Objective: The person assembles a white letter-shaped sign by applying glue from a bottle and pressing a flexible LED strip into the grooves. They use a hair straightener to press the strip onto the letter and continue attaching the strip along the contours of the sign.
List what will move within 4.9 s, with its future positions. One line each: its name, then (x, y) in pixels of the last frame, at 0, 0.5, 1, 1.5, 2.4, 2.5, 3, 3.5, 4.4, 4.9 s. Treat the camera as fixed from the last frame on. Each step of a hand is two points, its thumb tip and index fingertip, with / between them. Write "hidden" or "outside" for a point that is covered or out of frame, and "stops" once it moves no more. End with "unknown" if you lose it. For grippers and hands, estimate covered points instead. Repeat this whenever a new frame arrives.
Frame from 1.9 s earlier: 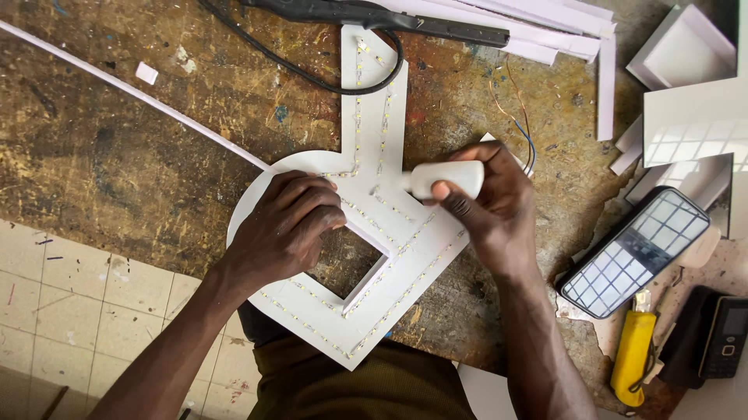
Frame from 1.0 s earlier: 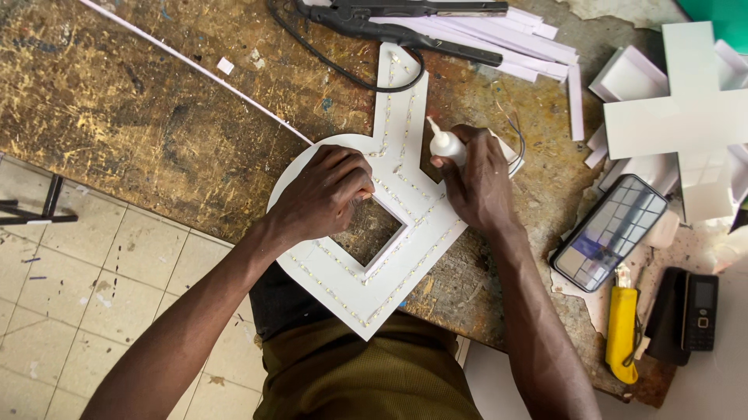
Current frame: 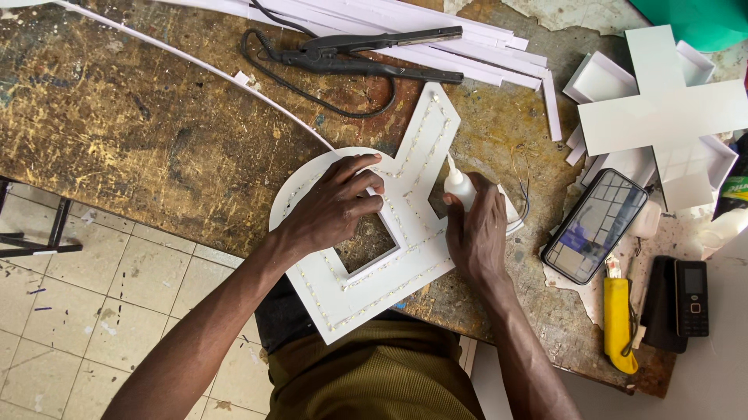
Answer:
white letter R sign with LEDs: (409, 212) (403, 212) (405, 212) (389, 186) stops
small white glue bottle: (459, 186) (490, 170) (502, 150) stops
long flexible white strip: (263, 97) (290, 94) (301, 100) (295, 99) (284, 91) (275, 101) (215, 132) (187, 246) (197, 193) (204, 186)
left hand: (362, 201)/(377, 210) (368, 202)/(376, 212) (363, 194)/(373, 210) (374, 200)/(386, 208) (359, 177)/(368, 179) (359, 179)/(367, 181) (349, 188)/(357, 194) (349, 192)/(363, 194) (366, 195)/(371, 196) (363, 195)/(363, 196)
right hand: (450, 197)/(468, 179) (479, 171)/(502, 153) (502, 175)/(535, 156) (393, 218)/(389, 212) (388, 219)/(391, 216) (387, 219)/(392, 217) (388, 216)/(391, 216) (387, 219)/(390, 217) (387, 214)/(380, 194) (385, 214)/(383, 207)

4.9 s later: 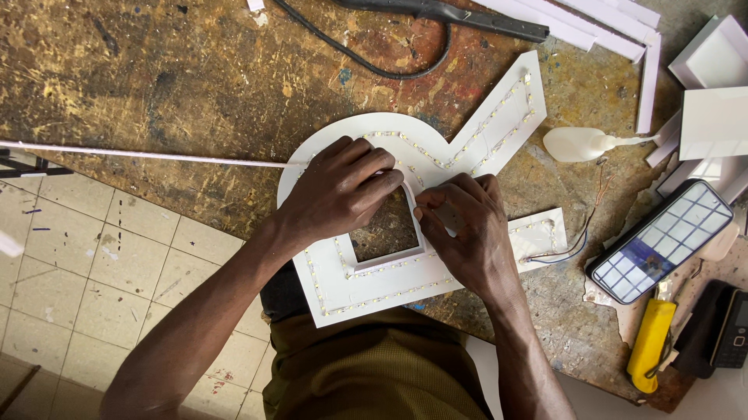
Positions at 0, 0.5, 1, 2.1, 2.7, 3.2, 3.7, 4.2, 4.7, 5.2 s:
right hand: (417, 209)/(416, 201) (414, 210)/(417, 209) (413, 209)/(417, 209) (417, 210)/(410, 188) stops

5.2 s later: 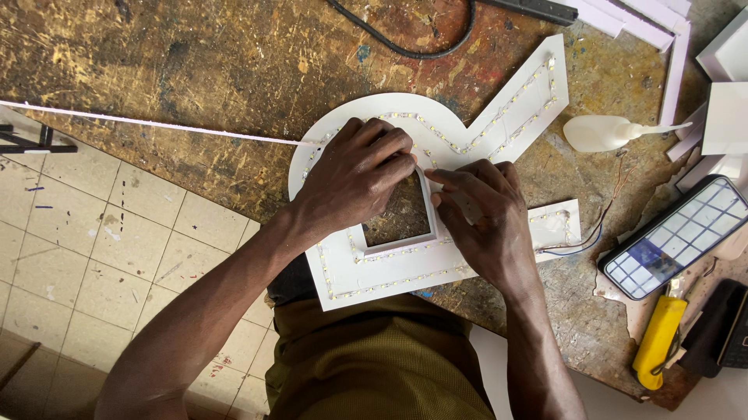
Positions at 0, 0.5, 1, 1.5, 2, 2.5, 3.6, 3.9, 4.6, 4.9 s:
small white glue bottle: (601, 133) (601, 133) (585, 122) (520, 103) (488, 131) (483, 146) (490, 164) (485, 166) (573, 107) (586, 103)
long flexible white strip: (199, 131) (199, 131) (197, 130) (197, 128) (216, 113) (239, 100) (245, 99) (242, 100) (198, 131) (187, 138)
right hand: (435, 195)/(425, 173) (573, 164)/(647, 146) (558, 130)/(605, 86) (524, 104)/(528, 91) (493, 118)/(495, 112) (480, 129)/(487, 118) (492, 138)/(495, 129) (483, 143)/(489, 133) (560, 120)/(592, 82) (565, 127)/(616, 104)

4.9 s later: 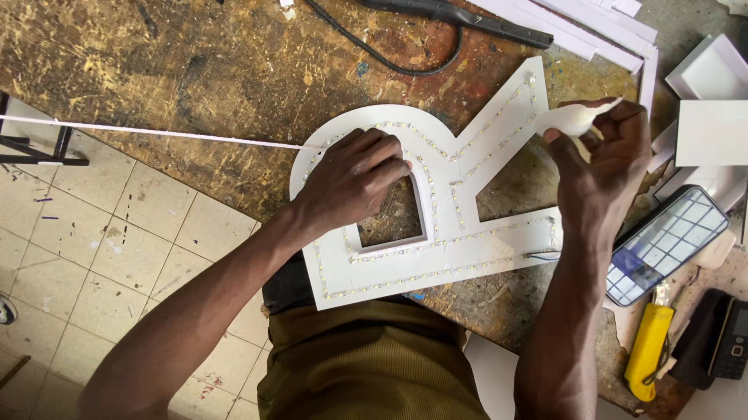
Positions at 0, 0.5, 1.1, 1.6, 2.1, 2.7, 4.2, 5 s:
white letter R sign with LEDs: (444, 192) (444, 192) (443, 197) (436, 209) (481, 187) (483, 187) (470, 206) (468, 204)
small white glue bottle: (569, 120) (588, 133) (588, 133) (588, 133) (588, 133) (715, 41) (731, 5) (731, 5)
long flexible white strip: (205, 138) (207, 135) (203, 119) (235, 96) (285, 14) (290, 19) (274, 12) (291, 25)
left hand: (389, 167)/(402, 170) (397, 168)/(401, 173) (392, 165)/(397, 177) (395, 171)/(393, 183) (441, 144)/(447, 159) (443, 143)/(450, 160) (441, 143)/(450, 155) (387, 107)/(399, 105)
right hand: (547, 136)/(591, 115) (580, 159)/(633, 140) (469, 228)/(465, 223) (459, 249)/(457, 245) (559, 212)/(554, 213) (704, 52)/outside (469, 161)/(471, 158) (466, 162)/(470, 159)

